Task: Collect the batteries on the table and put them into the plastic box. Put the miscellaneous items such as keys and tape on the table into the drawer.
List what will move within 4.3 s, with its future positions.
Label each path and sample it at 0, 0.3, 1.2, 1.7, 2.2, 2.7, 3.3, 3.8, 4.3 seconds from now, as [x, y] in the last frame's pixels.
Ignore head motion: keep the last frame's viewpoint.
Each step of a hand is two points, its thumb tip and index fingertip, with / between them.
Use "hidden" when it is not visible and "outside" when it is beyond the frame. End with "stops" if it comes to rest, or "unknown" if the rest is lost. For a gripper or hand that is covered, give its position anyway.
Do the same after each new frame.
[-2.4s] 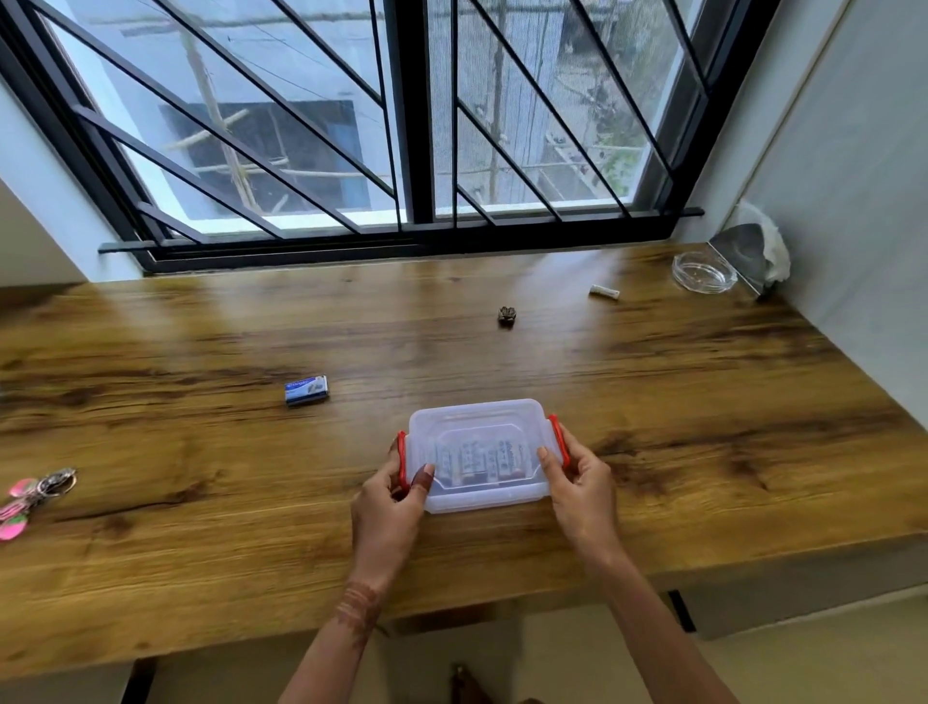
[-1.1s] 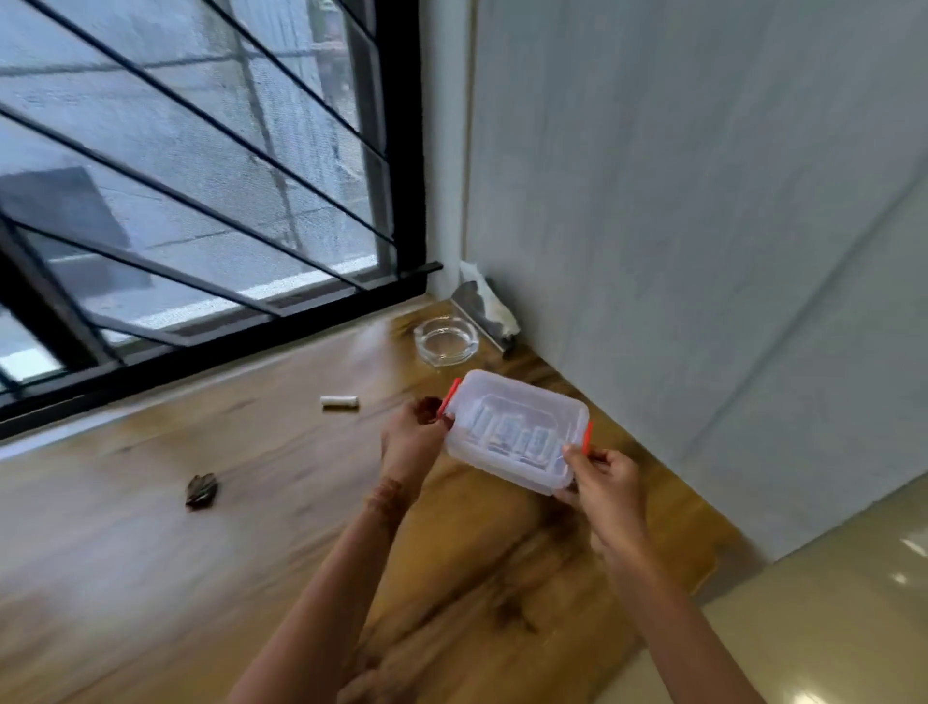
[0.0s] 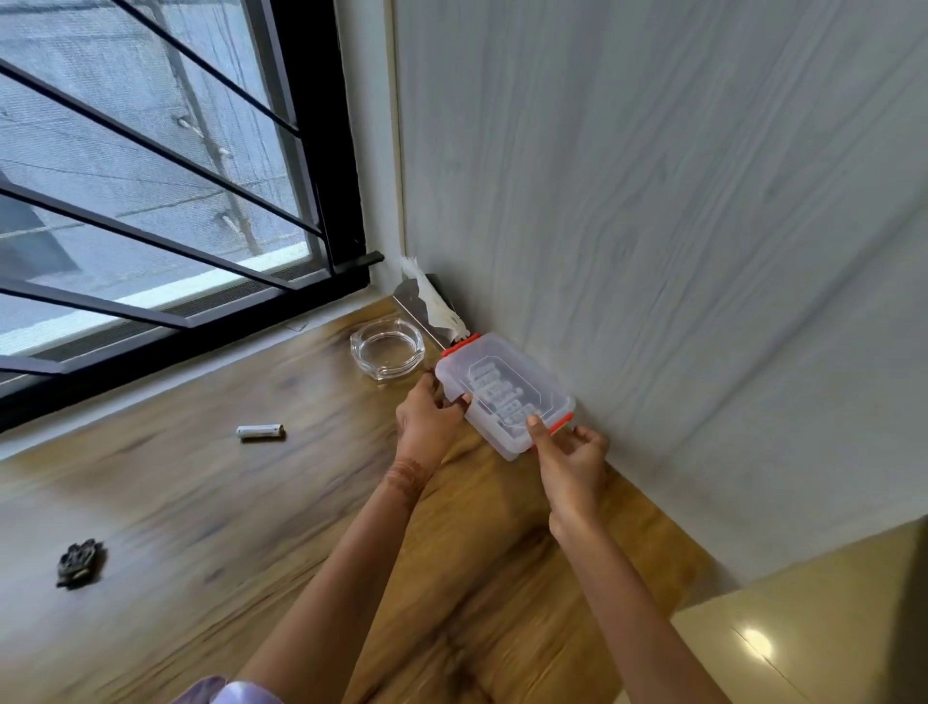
clear plastic box with red latches: [502, 401] [502, 396] [487, 367] stops
translucent plastic lid: [506, 390] [506, 385] [484, 352] stops
left hand: [468, 395]/[451, 375] [446, 426]/[421, 397] unknown
right hand: [531, 415]/[569, 420] [520, 445]/[562, 428] unknown

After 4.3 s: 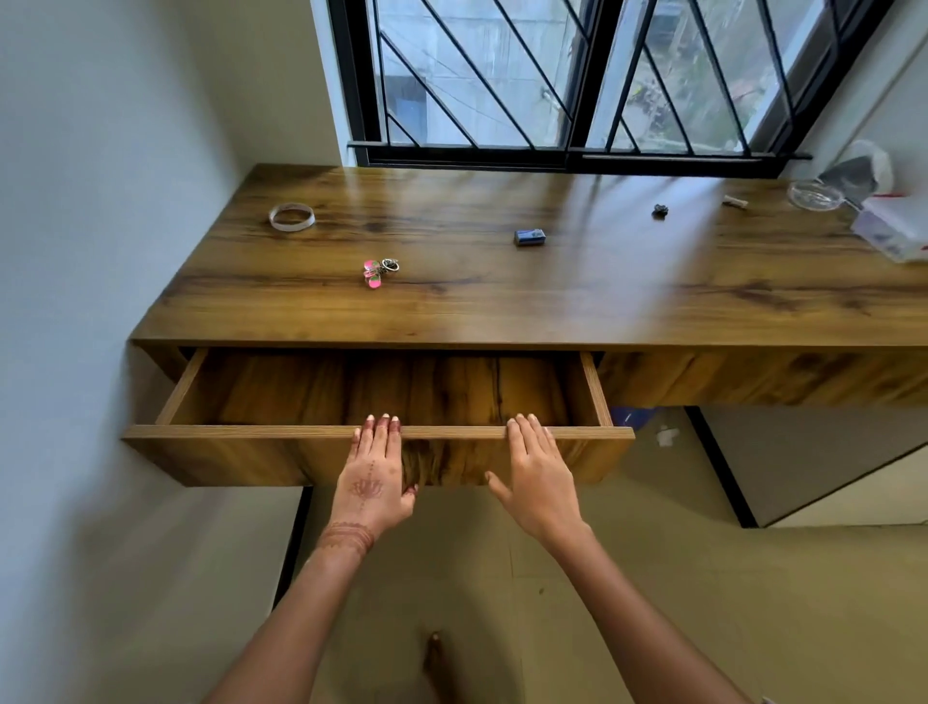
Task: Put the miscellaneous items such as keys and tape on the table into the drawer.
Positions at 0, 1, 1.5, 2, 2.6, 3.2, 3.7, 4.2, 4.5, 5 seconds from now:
keys with pink keychain: [378, 270] [378, 270] [378, 270] [390, 270] [395, 294] [443, 402] [469, 470] [461, 461] stops
small blue box: [529, 237] [529, 237] [529, 237] [530, 239] [538, 243] [509, 393] [513, 453] stops
wooden drawer: [384, 421] [384, 452] [394, 458] stops
left hand: [419, 472]/[394, 408] [423, 505]/[390, 447] [407, 314]/[380, 280] [376, 278]/[382, 263] [391, 298]/[388, 282] [438, 379]/[440, 374] [459, 434]/[454, 431] [439, 401]/[438, 396] [382, 325]/[381, 321] [305, 239]/[279, 216]
right hand: [485, 465]/[509, 412] [482, 492]/[509, 450] [493, 294]/[516, 274] [508, 244]/[530, 228] [527, 234]/[541, 238] [500, 413]/[511, 380] [516, 464]/[511, 432] [497, 430]/[494, 410] [441, 350]/[436, 338] [373, 263]/[370, 256]

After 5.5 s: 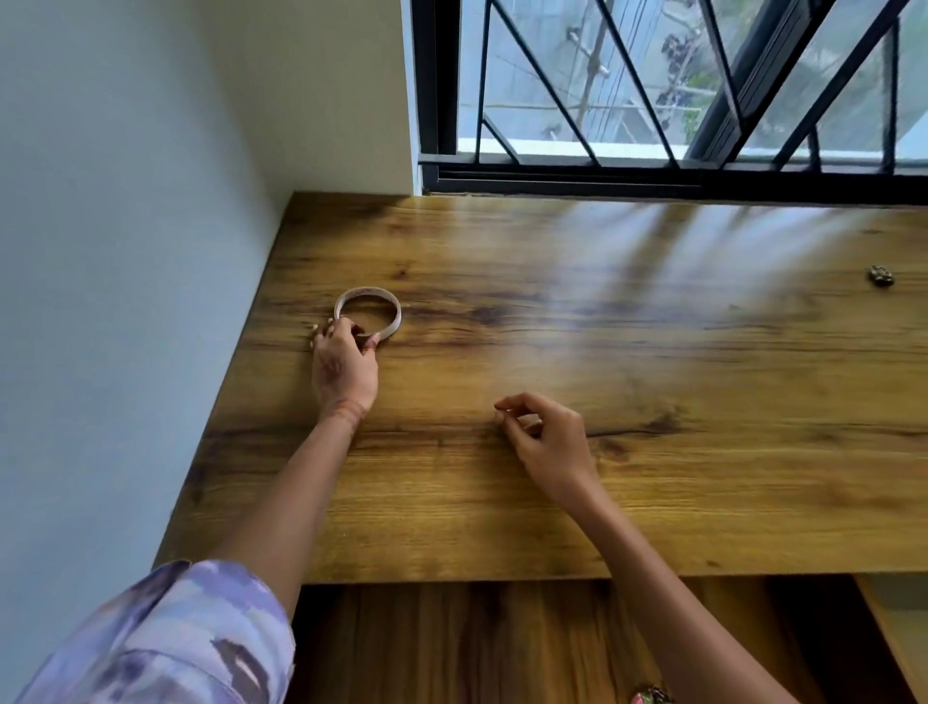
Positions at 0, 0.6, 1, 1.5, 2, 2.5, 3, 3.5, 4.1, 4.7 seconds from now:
thin roll of tape: [367, 315] [485, 583] outside [509, 703] stops
small dark flower-shaped ornament: [880, 276] [880, 276] [880, 276] [880, 276] [880, 276] [880, 276] [875, 306] [869, 346] [685, 650] outside
left hand: [370, 335]/[357, 331] [493, 671]/[472, 635] outside outside/[533, 686] [752, 490]/[725, 447] [780, 413]/[699, 367] [779, 413]/[697, 367] [743, 434]/[700, 398] [562, 657]/[509, 598] outside
right hand: [499, 416]/[492, 404] [587, 615]/[574, 597] outside outside/[712, 687] [883, 504]/[871, 486] [865, 304]/[877, 279] [888, 293]/[863, 290] [862, 369]/[836, 338] [651, 655]/[635, 614] outside/[405, 697]

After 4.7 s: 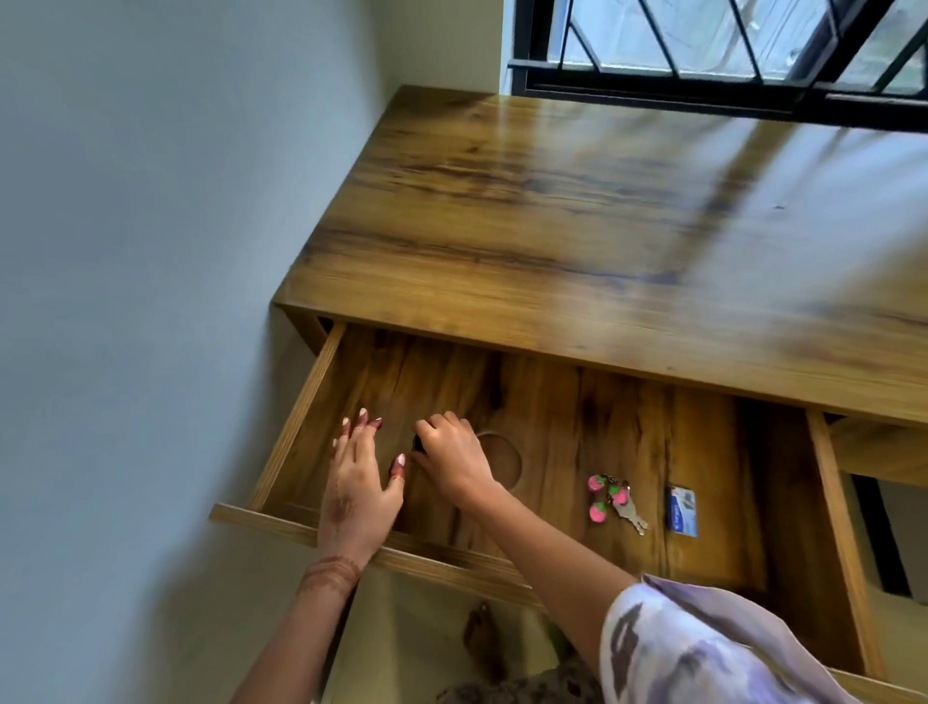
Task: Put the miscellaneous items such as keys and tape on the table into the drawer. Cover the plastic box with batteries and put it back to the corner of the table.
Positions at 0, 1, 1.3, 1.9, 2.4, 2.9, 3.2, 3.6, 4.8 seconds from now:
small dark flower-shaped ornament: [420, 443] [432, 497] [432, 497] hidden hidden hidden hidden hidden hidden
wooden drawer: [551, 486] [523, 472] [515, 468] [519, 421] [520, 395] [524, 391] [511, 385] [511, 385] hidden
left hand: [401, 458]/[375, 415] [507, 612]/[465, 517] [509, 594]/[460, 504] [520, 433]/[481, 375] [501, 385]/[497, 313] [507, 394]/[498, 319] [636, 408]/[604, 311] outside/[864, 310] outside
right hand: [417, 447]/[419, 422] [666, 677]/[697, 575] [697, 639]/[737, 573] [685, 475]/[724, 434] [675, 414]/[725, 345] [673, 404]/[714, 351] [724, 390]/[761, 350] outside outside

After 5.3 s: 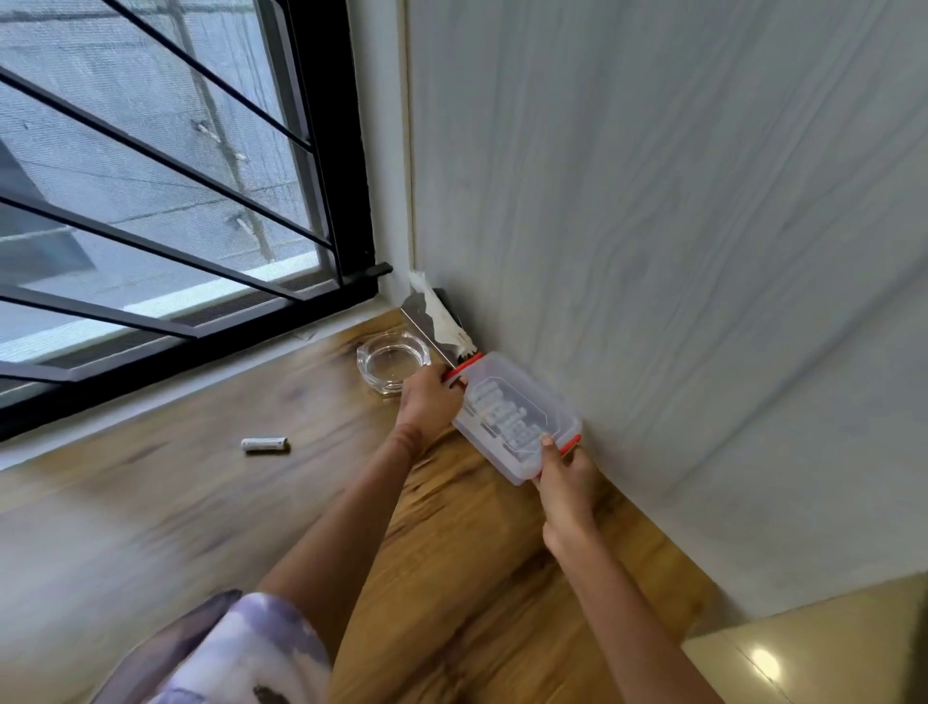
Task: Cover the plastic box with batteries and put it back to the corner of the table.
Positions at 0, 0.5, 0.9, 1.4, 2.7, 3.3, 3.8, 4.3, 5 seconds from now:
clear plastic box with red latches: [512, 421] [372, 518] [288, 592] stops
translucent plastic lid: [515, 414] [371, 505] [289, 573] [291, 573] [149, 563] [54, 626] [42, 626] [14, 588] [284, 571]
white cylindrical battery: [265, 444] [265, 444] [265, 444] [265, 444] [265, 444] [259, 444] [252, 562] [291, 646] hidden
left hand: [462, 378]/[463, 386] [289, 504]/[282, 511] [171, 634]/[192, 649] [162, 664]/[158, 637] [78, 643]/[80, 629] outside outside outside [299, 684]/[294, 639]
right hand: [544, 437]/[547, 426] [436, 481]/[419, 477] [357, 503]/[339, 524] [265, 568]/[302, 479] [240, 450]/[248, 449] [276, 440]/[277, 438] [286, 571]/[268, 551] [299, 586]/[289, 573] [348, 539]/[354, 498]

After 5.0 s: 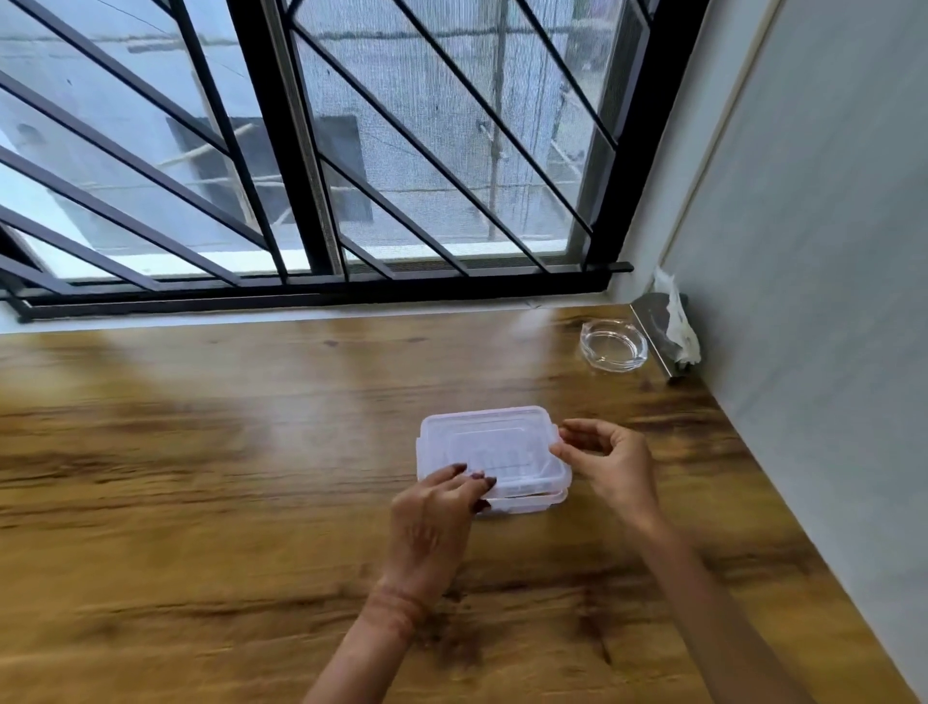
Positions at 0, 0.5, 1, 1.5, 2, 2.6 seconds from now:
clear plastic box with red latches: [494, 473] [494, 473] [490, 472] [491, 472] [509, 458] [709, 456]
translucent plastic lid: [490, 451] [490, 460] [490, 460] [491, 461] [509, 448] [718, 448]
left hand: [483, 526]/[494, 491] [487, 514]/[486, 497] [442, 473]/[434, 482] [444, 475]/[437, 458] [456, 455]/[448, 428] [661, 410]/[658, 391]
right hand: [548, 449]/[561, 423] [547, 460]/[560, 441] [546, 458]/[555, 460] [555, 459]/[559, 436] [573, 459]/[586, 432] [743, 492]/[751, 490]

